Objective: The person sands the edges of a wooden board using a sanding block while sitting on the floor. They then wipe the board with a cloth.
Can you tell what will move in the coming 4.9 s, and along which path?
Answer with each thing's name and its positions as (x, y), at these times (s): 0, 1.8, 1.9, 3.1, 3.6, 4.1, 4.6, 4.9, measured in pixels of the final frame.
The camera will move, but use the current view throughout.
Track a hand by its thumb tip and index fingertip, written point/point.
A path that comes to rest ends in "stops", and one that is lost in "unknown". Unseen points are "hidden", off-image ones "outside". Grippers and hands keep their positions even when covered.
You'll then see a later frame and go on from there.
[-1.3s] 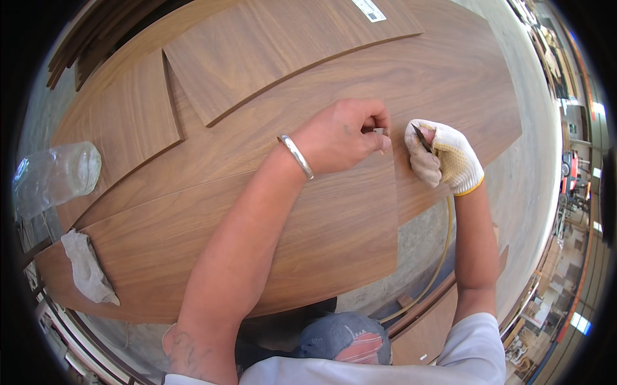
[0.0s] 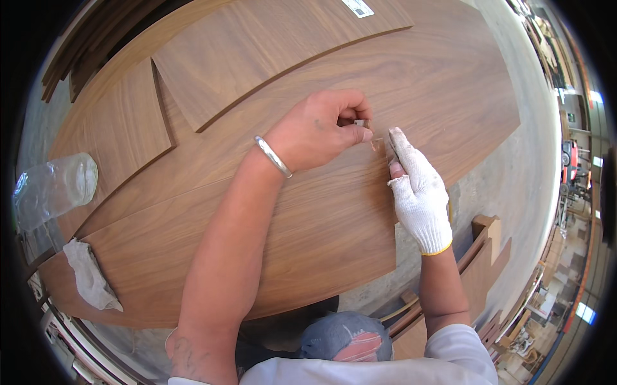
small metal scraper blade: (391, 150) (394, 148) (394, 148) (389, 150) (390, 153) (409, 150) (389, 152) (381, 153)
curled strip of wood edge banding: (363, 123) (380, 133) (381, 133) (377, 140) (378, 143) (357, 106) stops
left hand: (367, 133)/(363, 128) (380, 141)/(390, 136) (381, 142)/(392, 137) (379, 153)/(385, 140) (382, 158)/(382, 145) (371, 119)/(366, 117) (369, 112)/(361, 112) (370, 113)/(361, 112)
right hand: (394, 166)/(397, 135) (392, 151)/(378, 152) (392, 151)/(379, 154) (389, 151)/(372, 155) (397, 153)/(376, 165) (411, 155)/(391, 148) (396, 164)/(390, 142) (388, 167)/(382, 142)

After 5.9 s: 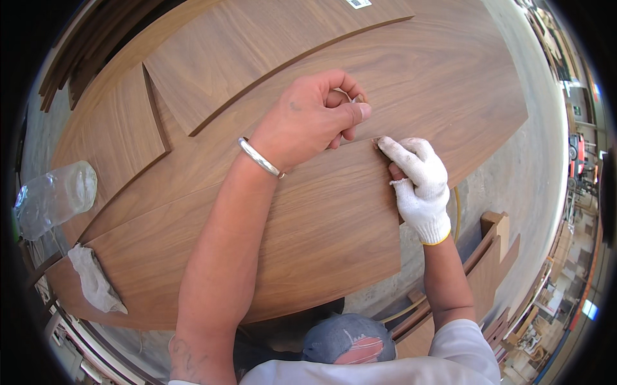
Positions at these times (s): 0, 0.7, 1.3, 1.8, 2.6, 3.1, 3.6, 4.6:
small metal scraper blade: (382, 151) (385, 159) (378, 156) (377, 164) (382, 152) (377, 156) (397, 166) (385, 172)
right hand: (400, 171)/(383, 141) (403, 169)/(380, 142) (404, 171)/(376, 144) (405, 180)/(377, 154) (409, 173)/(381, 145) (408, 175)/(379, 154) (414, 191)/(390, 162) (404, 190)/(383, 167)

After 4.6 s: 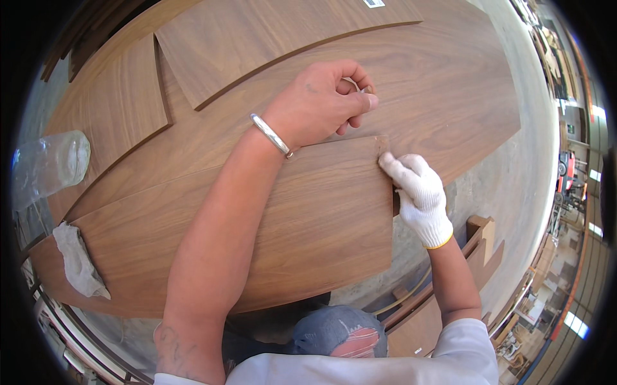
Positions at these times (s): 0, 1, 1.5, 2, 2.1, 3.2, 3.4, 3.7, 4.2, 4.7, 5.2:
small metal scraper blade: (382, 165) (378, 162) (383, 148) (381, 150) (380, 153) (376, 159) (373, 172) (396, 167) (390, 162) (393, 157) (385, 165)
right hand: (399, 184)/(381, 159) (401, 185)/(379, 157) (405, 171)/(384, 140) (400, 170)/(381, 144) (399, 171)/(380, 146) (398, 182)/(378, 154) (399, 192)/(375, 169) (405, 187)/(394, 158) (402, 183)/(391, 152) (403, 182)/(396, 147) (399, 190)/(384, 157)

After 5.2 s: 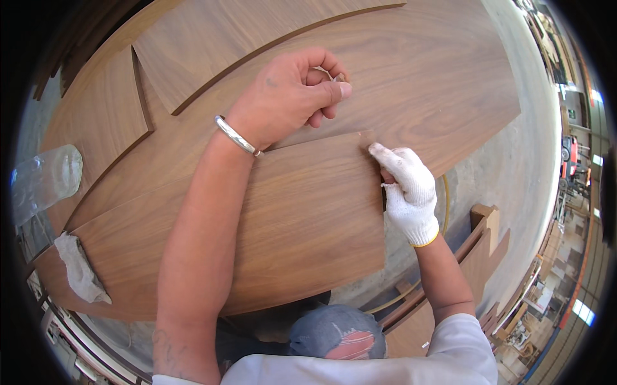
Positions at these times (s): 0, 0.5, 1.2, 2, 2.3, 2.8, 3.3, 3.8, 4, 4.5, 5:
small metal scraper blade: (374, 156) (364, 153) (388, 143) (367, 143) (367, 143) (377, 153) (375, 142) (364, 158) (365, 167) (373, 147) (381, 155)
right hand: (392, 182)/(372, 147) (388, 177)/(364, 148) (394, 154)/(385, 134) (390, 165)/(369, 136) (390, 164)/(370, 138) (392, 172)/(378, 146) (395, 165)/(375, 135) (388, 174)/(365, 152) (392, 184)/(369, 161) (395, 168)/(374, 139) (395, 176)/(379, 148)

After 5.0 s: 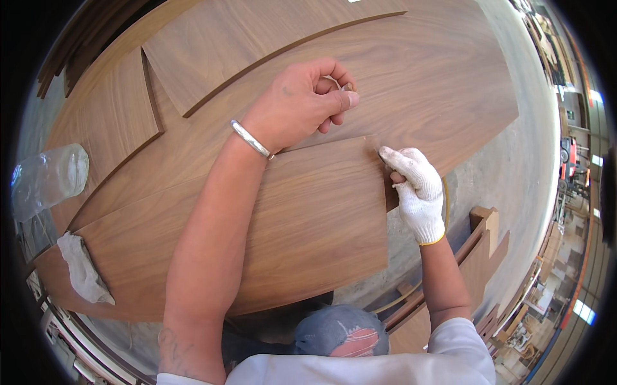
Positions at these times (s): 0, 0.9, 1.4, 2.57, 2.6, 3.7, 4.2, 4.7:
small metal scraper blade: (384, 159) (388, 145) (383, 142) (383, 150) (383, 150) (365, 146) (397, 139) (370, 148)
right hand: (397, 179)/(381, 151) (395, 157)/(382, 134) (391, 157)/(381, 133) (389, 160)/(382, 134) (389, 160)/(381, 135) (378, 173)/(365, 139) (400, 153)/(394, 127) (388, 174)/(371, 137)

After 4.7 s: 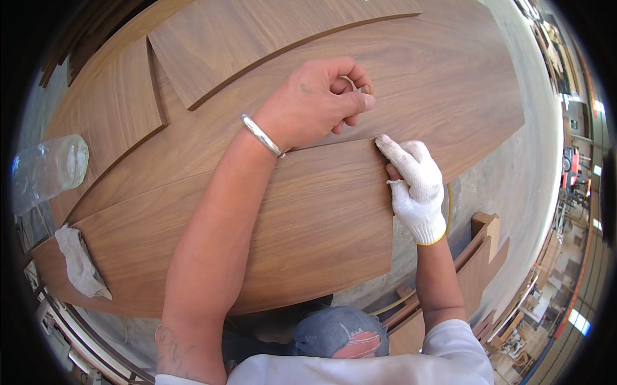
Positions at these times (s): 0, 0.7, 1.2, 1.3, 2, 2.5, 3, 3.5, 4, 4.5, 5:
small metal scraper blade: (380, 149) (376, 150) (377, 152) (377, 152) (382, 148) (372, 171) (369, 162) (370, 154) (370, 147) (375, 157) (378, 149)
right hand: (395, 176)/(381, 139) (398, 176)/(378, 143) (397, 178)/(378, 146) (397, 178)/(378, 147) (401, 174)/(384, 138) (398, 188)/(375, 166) (397, 184)/(375, 158) (395, 181)/(377, 150) (399, 173)/(377, 144) (404, 178)/(385, 150) (397, 175)/(381, 148)

